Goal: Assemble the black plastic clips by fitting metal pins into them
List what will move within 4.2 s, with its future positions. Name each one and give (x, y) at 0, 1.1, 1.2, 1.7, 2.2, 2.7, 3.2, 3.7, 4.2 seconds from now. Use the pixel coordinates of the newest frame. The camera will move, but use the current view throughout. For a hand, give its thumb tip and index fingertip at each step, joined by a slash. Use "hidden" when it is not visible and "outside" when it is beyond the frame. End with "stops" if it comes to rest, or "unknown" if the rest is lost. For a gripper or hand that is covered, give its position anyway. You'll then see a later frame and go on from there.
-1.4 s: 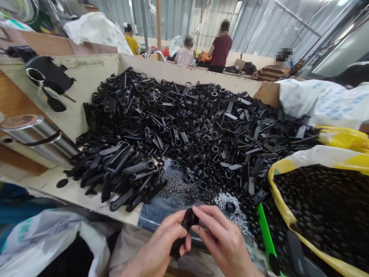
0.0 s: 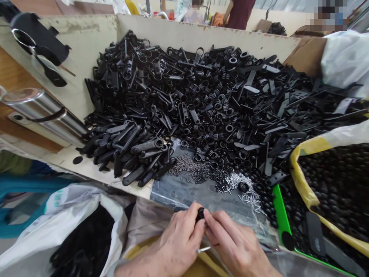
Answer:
black plastic ring-ended clip: (199, 216) (195, 212) (197, 212) (197, 214) (200, 213) (190, 210) (180, 210) (190, 192) (179, 188)
thin metal pick tool: (204, 249) hidden hidden hidden (216, 206) (212, 194) (209, 184) (206, 176) (218, 186)
left hand: (203, 221)/(206, 218) (204, 208)/(208, 212) (206, 209)/(210, 210) (203, 218)/(208, 215) (194, 215)/(204, 198) (200, 213)/(191, 198) (191, 214)/(189, 207) (185, 192)/(191, 196) (196, 186)/(190, 195)
right hand: (211, 227)/(201, 215) (206, 211)/(201, 194) (204, 208)/(200, 199) (204, 213)/(196, 205) (206, 209)/(200, 192) (198, 201)/(188, 192) (208, 212)/(202, 197) (212, 177)/(206, 181) (207, 181)/(202, 184)

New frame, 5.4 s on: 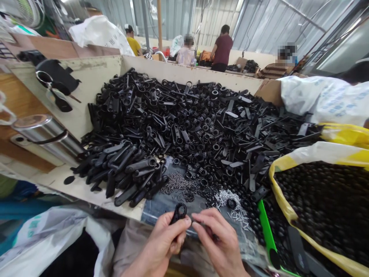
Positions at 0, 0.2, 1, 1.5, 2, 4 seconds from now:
black plastic ring-ended clip: (178, 218) (180, 218) (185, 223) (187, 219) (182, 216) (184, 212)
thin metal pick tool: (205, 227) (206, 227) (205, 230) (204, 233) hidden (221, 154)
left hand: (194, 216)/(185, 226) (195, 215)/(185, 222) (191, 230)/(192, 213) (189, 228)/(184, 211) (186, 216)/(188, 222) (193, 206)/(193, 201)
right hand: (197, 222)/(191, 220) (197, 222)/(192, 220) (196, 222)/(191, 220) (195, 225)/(190, 231) (202, 232)/(192, 225) (223, 158)/(226, 160)

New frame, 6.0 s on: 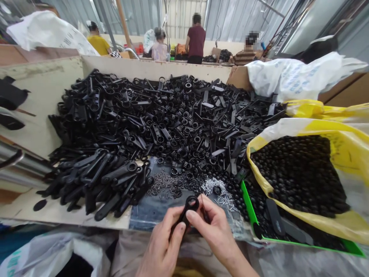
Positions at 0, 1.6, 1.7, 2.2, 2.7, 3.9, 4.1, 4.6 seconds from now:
black plastic ring-ended clip: (186, 213) (142, 197) (109, 180) (106, 165) hidden hidden hidden hidden
black plastic ring-ended clip: hidden hidden hidden hidden hidden (174, 223) (174, 228) (174, 233)
thin metal pick tool: (203, 205) hidden hidden hidden (184, 138) hidden hidden hidden
flat black plastic lever: (184, 216) (140, 199) (106, 181) hidden hidden hidden hidden hidden
left hand: (181, 222)/(186, 204) (138, 201)/(146, 195) (114, 183)/(121, 179) (108, 170)/(109, 161) (168, 128)/(165, 131) (175, 232)/(181, 214) (176, 236)/(182, 215) (180, 236)/(184, 227)
right hand: (188, 209)/(197, 222) (170, 199)/(168, 185) (169, 192)/(167, 183) (179, 146)/(178, 145) (187, 146)/(187, 147) (186, 218)/(177, 215) (187, 222)/(178, 221) (189, 230)/(175, 227)

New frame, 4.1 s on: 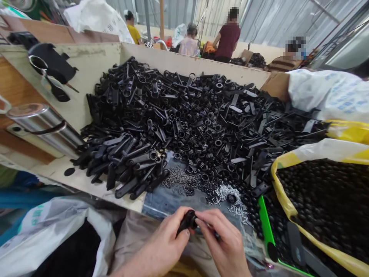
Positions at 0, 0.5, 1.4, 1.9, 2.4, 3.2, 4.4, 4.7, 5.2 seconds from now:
black plastic ring-ended clip: (186, 222) (186, 227) (180, 226) (180, 224) (177, 222) (177, 195) (176, 204) (179, 203) (189, 214)
thin metal pick tool: hidden hidden hidden hidden hidden (197, 192) (207, 214) (211, 214) (221, 210)
left hand: (187, 231)/(194, 212) (192, 232)/(195, 225) (186, 237)/(187, 226) (190, 230)/(181, 216) (186, 225)/(186, 220) (180, 194)/(178, 202) (194, 202)/(186, 210) (198, 201)/(188, 209) (201, 210)/(198, 208)
right hand: (201, 220)/(194, 217) (202, 229)/(190, 223) (192, 213)/(186, 208) (187, 219)/(181, 210) (194, 222)/(188, 205) (199, 194)/(195, 194) (194, 206)/(189, 209) (198, 207)/(194, 207) (207, 205)/(203, 204)

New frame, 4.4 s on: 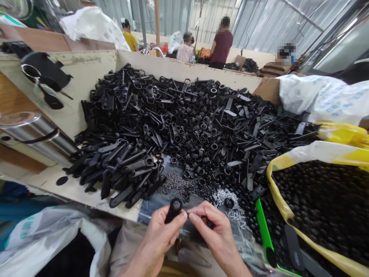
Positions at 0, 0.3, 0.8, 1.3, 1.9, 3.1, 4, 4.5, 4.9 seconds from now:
black plastic ring-ended clip: (172, 212) (176, 210) (186, 222) (186, 217) (180, 220) (179, 216) (182, 213) (184, 211) (186, 214)
thin metal pick tool: (205, 221) (208, 221) (219, 217) hidden hidden hidden (228, 158) hidden hidden
left hand: (191, 209)/(183, 218) (195, 208)/(185, 216) (198, 218)/(196, 215) (192, 224)/(183, 207) (185, 219)/(186, 221) (184, 216)/(183, 217) unknown
right hand: (191, 214)/(186, 216) (195, 214)/(191, 215) (204, 212)/(201, 211) (195, 215)/(191, 219) (200, 229)/(192, 217) (196, 233)/(184, 224) (238, 159)/(234, 162) (201, 226)/(191, 217) (199, 227)/(189, 217)

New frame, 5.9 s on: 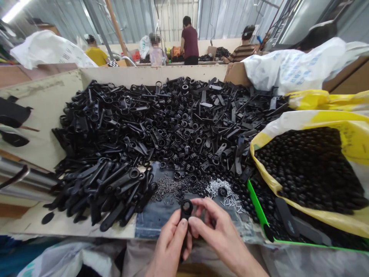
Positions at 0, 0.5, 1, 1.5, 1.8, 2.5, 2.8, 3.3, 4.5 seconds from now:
black plastic ring-ended clip: (185, 222) (184, 220) (189, 220) (152, 216) (70, 180) hidden hidden hidden hidden
black plastic ring-ended clip: hidden hidden hidden hidden hidden (154, 171) (166, 209) (162, 222) hidden
thin metal pick tool: hidden hidden hidden hidden (128, 150) (166, 198) (182, 219) hidden hidden
flat black plastic lever: (184, 224) (183, 222) (184, 223) (150, 220) (67, 182) hidden hidden hidden hidden
left hand: (187, 215)/(192, 210) (186, 222)/(190, 223) (184, 233)/(186, 226) (150, 221)/(159, 224) (65, 182)/(73, 188) (141, 203)/(150, 206) (157, 204)/(171, 194) (162, 193)/(177, 204) unknown
right hand: (190, 218)/(188, 211) (185, 215)/(186, 219) unknown

